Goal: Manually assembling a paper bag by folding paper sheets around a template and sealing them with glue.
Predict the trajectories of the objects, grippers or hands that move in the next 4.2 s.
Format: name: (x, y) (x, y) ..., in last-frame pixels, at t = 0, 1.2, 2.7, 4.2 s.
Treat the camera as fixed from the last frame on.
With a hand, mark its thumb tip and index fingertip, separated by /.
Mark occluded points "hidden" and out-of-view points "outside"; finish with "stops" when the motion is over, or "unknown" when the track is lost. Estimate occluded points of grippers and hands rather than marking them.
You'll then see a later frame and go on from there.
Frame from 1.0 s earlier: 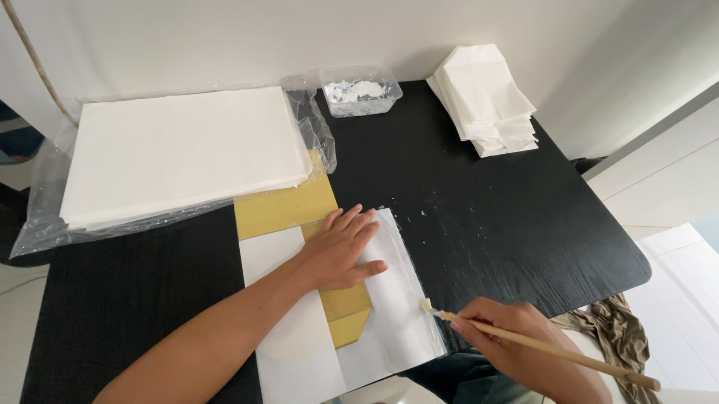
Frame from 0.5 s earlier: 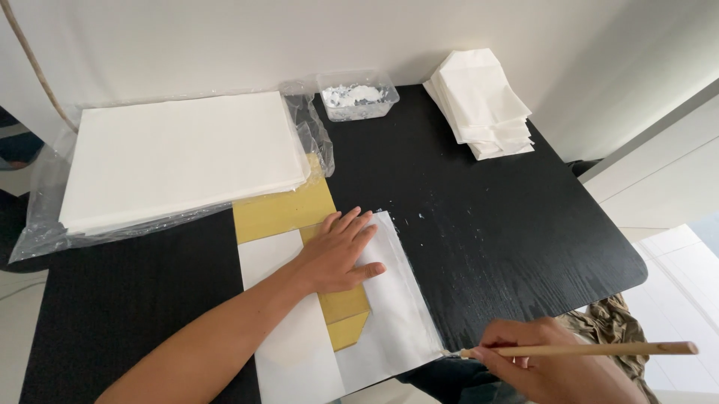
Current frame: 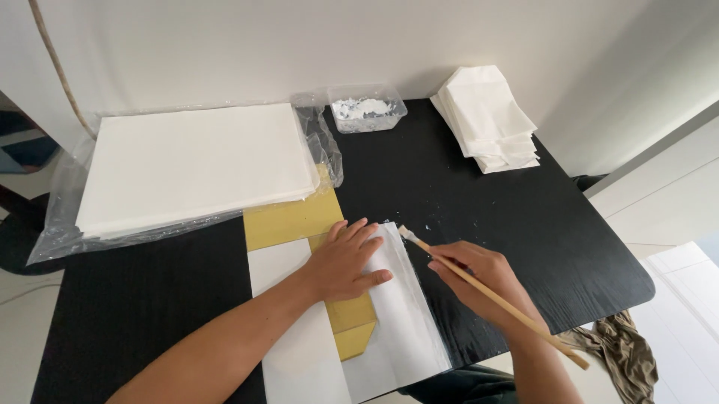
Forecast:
wooden glue brush: (494, 297) (517, 339) (457, 179) (410, 118)
left hand: (390, 274)/(380, 241) (390, 274)/(382, 242) (396, 305)/(390, 275) (388, 246)/(376, 219)
right hand: (433, 267)/(424, 252) (443, 316)/(435, 311) (419, 226)/(422, 232) (387, 111)/(386, 119)

